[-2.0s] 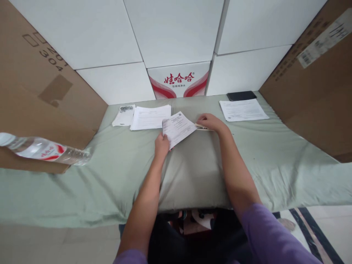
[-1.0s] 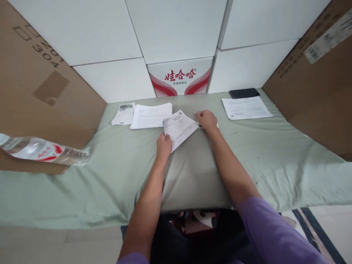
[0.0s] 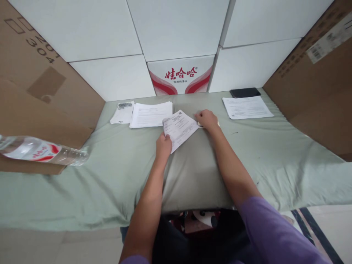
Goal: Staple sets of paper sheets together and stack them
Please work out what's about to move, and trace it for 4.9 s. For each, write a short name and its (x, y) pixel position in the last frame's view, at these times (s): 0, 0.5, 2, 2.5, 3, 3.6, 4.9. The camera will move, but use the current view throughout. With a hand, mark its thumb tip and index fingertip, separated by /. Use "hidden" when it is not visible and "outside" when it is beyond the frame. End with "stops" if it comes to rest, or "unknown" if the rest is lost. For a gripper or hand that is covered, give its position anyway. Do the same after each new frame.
set of printed white sheets: (180, 130) (180, 129) (169, 132) (169, 132) (169, 132) (169, 132) (174, 132)
cream stapler: (207, 124) (208, 124) (213, 125) (213, 125) (214, 126) (215, 126) (207, 124)
left hand: (167, 135)/(170, 132) (167, 135)/(170, 132) (211, 111)/(207, 113) (207, 111)/(207, 116) (207, 109)/(208, 114) (208, 106)/(207, 109) (158, 129)/(155, 129)

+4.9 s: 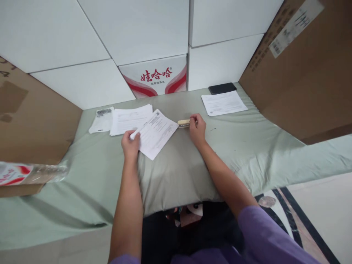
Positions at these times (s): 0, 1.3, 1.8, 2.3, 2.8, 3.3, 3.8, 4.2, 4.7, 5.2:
set of printed white sheets: (156, 134) (206, 96) (222, 102) stops
left hand: (138, 134)/(136, 133) (140, 132)/(138, 131) (131, 134)/(129, 133) (124, 136)/(121, 135) (119, 130)/(111, 134) (106, 133)/(106, 133) (117, 131)/(111, 136) (118, 133)/(113, 136) (118, 135)/(112, 138) (116, 127)/(118, 126)
right hand: (193, 119)/(188, 118) (212, 108)/(211, 113) (225, 106)/(222, 107) (159, 123)/(158, 122) (154, 127)/(153, 125) (154, 127)/(153, 126) (154, 126)/(155, 122) (153, 126)/(152, 126) (156, 123)/(156, 122) (149, 119)/(150, 123)

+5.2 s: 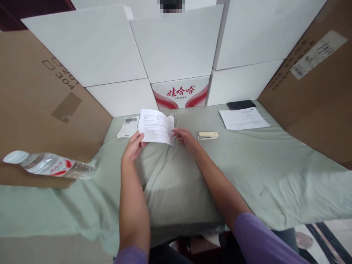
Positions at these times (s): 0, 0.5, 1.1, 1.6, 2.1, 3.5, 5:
set of printed white sheets: (156, 128) (159, 125) (182, 107) (186, 107) (172, 126) (190, 142) (189, 144)
left hand: (146, 134)/(146, 133) (149, 135)/(150, 133) (154, 134)/(153, 131) (155, 138)/(158, 136) (157, 137)/(158, 137) (176, 140)/(174, 133) (171, 146)/(174, 140)
right hand: (174, 129)/(173, 132) (173, 132)/(175, 130) (187, 119)/(186, 123) (191, 118)/(189, 120) (179, 137)/(176, 134) (210, 142)/(207, 138) (209, 140)/(212, 144)

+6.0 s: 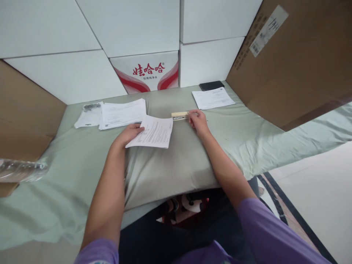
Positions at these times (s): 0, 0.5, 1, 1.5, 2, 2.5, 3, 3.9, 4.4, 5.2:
left hand: (147, 126)/(147, 127) (148, 127)/(149, 127) (150, 128)/(151, 128) (149, 128)/(151, 126) (149, 128)/(152, 126) (149, 128)/(152, 126) (149, 128)/(152, 126) (171, 106)/(171, 105) (183, 107)/(183, 108) (178, 106)/(176, 105)
right hand: (188, 113)/(190, 114) (188, 113)/(189, 114) (187, 111)/(187, 113) (172, 111)/(172, 113) (175, 110)/(173, 111) (175, 112)/(173, 113) (176, 111)/(174, 113) (175, 111)/(173, 111) (174, 114)/(172, 112) unknown

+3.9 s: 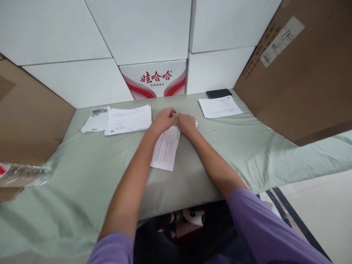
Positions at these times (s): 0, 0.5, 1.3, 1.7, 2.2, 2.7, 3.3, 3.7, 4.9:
set of printed white sheets: (164, 149) (164, 149) (164, 149) (165, 147) (157, 135) (191, 92) (220, 104) hidden (220, 106)
left hand: (177, 116)/(177, 113) (189, 115)/(189, 116) (184, 114)/(182, 113) (162, 135)/(150, 128) (147, 125)/(146, 125) (147, 124)/(144, 123) (148, 125)/(145, 125) (148, 126)/(145, 126) (144, 130)/(147, 126)

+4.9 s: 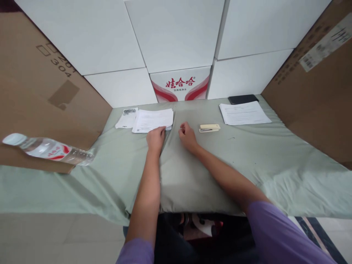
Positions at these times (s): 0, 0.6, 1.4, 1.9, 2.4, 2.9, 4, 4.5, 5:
set of printed white sheets: (154, 120) (170, 119) (179, 109) (167, 124) (168, 121) (193, 136) (178, 127) (181, 120) (186, 128)
left hand: (164, 131)/(167, 127) (173, 130)/(174, 130) (164, 128)/(166, 128) (175, 133)/(177, 132) (158, 123)/(148, 118) (176, 131)/(176, 125) (164, 130)/(165, 129) (167, 126)/(166, 124) (166, 124)/(167, 123)
right hand: (181, 130)/(179, 128) (184, 123)/(183, 123) (191, 117)/(190, 116) (181, 130)/(180, 126) (188, 124)/(187, 123) (211, 133)/(208, 129) (228, 122)/(228, 123) (210, 129)/(206, 133) (210, 133)/(209, 136)

